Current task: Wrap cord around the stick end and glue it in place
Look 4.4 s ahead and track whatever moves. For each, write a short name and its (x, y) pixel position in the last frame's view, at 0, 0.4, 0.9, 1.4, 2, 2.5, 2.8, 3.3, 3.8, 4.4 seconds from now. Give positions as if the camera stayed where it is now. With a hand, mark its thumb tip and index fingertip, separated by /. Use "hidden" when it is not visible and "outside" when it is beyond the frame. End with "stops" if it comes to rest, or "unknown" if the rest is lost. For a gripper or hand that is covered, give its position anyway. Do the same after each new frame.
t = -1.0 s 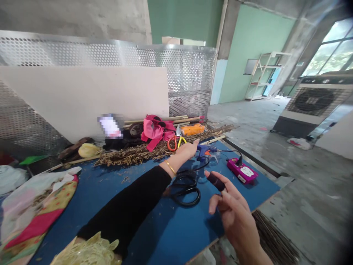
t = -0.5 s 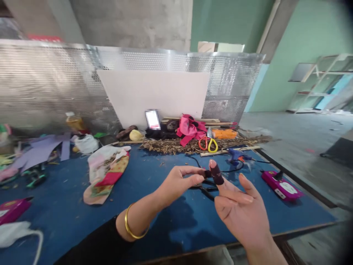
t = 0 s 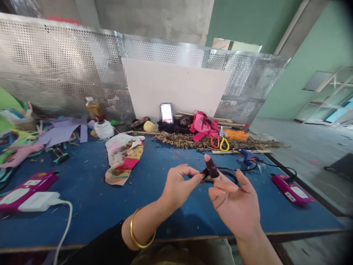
dark brown ribbon coil: (212, 169) (204, 169) (198, 173) (192, 172) (194, 172) (191, 167) (188, 155) (186, 149) (187, 151) (186, 153)
left hand: (203, 174)/(203, 182) (198, 176)/(200, 185) (199, 176)/(199, 185) (193, 177)/(197, 179) (192, 170)/(195, 174) (195, 171)/(195, 178) (195, 160)/(192, 167) (181, 145)/(184, 157) (191, 154)/(190, 153) (191, 155)/(190, 157)
right hand: (232, 172)/(213, 160) (227, 175)/(206, 164) (196, 194)/(197, 164) (196, 195)/(194, 165) (193, 187)/(185, 164) (193, 189)/(190, 163) (191, 179)/(190, 151) (187, 165)/(185, 143) (203, 147)/(187, 144) (199, 151)/(184, 148)

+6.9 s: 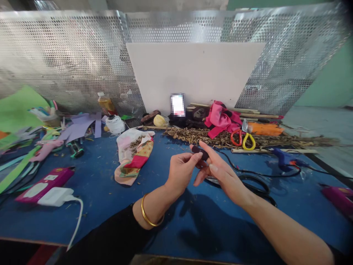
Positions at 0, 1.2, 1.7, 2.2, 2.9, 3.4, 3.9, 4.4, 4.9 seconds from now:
dark brown ribbon coil: (200, 153) (285, 149) (296, 143) outside (253, 138) (247, 139) (245, 139) stops
blue hot glue gun: (284, 158) (284, 158) (291, 153) (232, 132) (200, 152) (206, 159) stops
right hand: (208, 164)/(201, 142) (266, 186)/(310, 144) (273, 177)/(328, 134) outside (300, 147)/(254, 128) (295, 143)/(247, 130) (291, 141)/(247, 131) (290, 140)/(253, 132) (288, 140)/(249, 132)

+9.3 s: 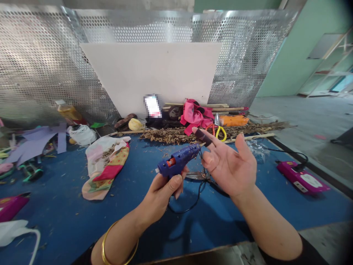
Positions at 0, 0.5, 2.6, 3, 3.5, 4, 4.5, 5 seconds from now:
dark brown ribbon coil: (203, 137) (203, 137) (271, 134) (212, 154) (182, 169) (174, 168) (174, 169) (166, 165)
blue hot glue gun: (178, 160) (179, 162) (247, 143) stops
right hand: (238, 133)/(206, 130) (239, 132)/(205, 131) (312, 142)/(279, 128) (253, 152)/(217, 141) (222, 163)/(184, 155) (215, 172)/(177, 158) (210, 165)/(177, 156) (193, 163)/(165, 159)

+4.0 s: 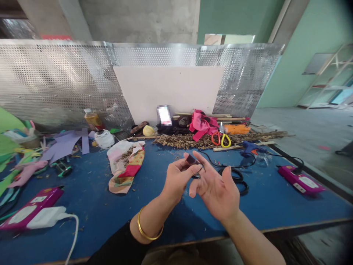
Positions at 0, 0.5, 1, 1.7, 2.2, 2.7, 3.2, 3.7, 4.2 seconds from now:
dark brown ribbon coil: (193, 162) (192, 163) (186, 160) (185, 158) (184, 157) (183, 158) (185, 158) stops
left hand: (202, 166)/(200, 166) (195, 158)/(196, 168) (190, 157)/(191, 163) (177, 149)/(188, 161) (186, 154)/(189, 162) (193, 159)/(190, 162) (191, 158)/(189, 160) (181, 152)/(188, 158) (178, 151)/(182, 157)
right hand: (227, 162)/(196, 154) (222, 159)/(195, 153) (209, 156)/(186, 154) (207, 145)/(186, 149) (206, 147)/(185, 151) (205, 147)/(184, 151) (206, 147)/(184, 150) (206, 147)/(187, 150) (202, 149)/(185, 152)

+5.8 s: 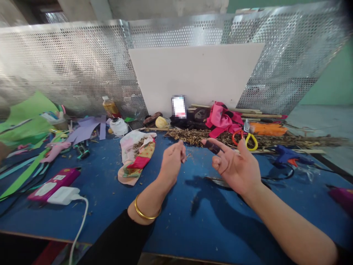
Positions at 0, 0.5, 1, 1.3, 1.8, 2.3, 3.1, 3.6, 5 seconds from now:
dark brown ribbon coil: (212, 147) (202, 156) (198, 159) (199, 158) (206, 153) (200, 156) (208, 149) (203, 153) (201, 159)
left hand: (184, 140)/(184, 156) (208, 162)/(205, 158) (206, 159)/(202, 163) (194, 150)/(196, 150) (170, 137)/(175, 149) (204, 159)/(201, 161) (189, 145)/(188, 141) (194, 146)/(199, 158) (198, 150)/(198, 154)
right hand: (239, 138)/(213, 138) (232, 143)/(203, 146) (225, 147)/(199, 151) (225, 146)/(199, 150) (228, 143)/(204, 145) (226, 147)/(198, 148) (195, 181)/(196, 148) (192, 186)/(192, 153) (195, 177)/(189, 158)

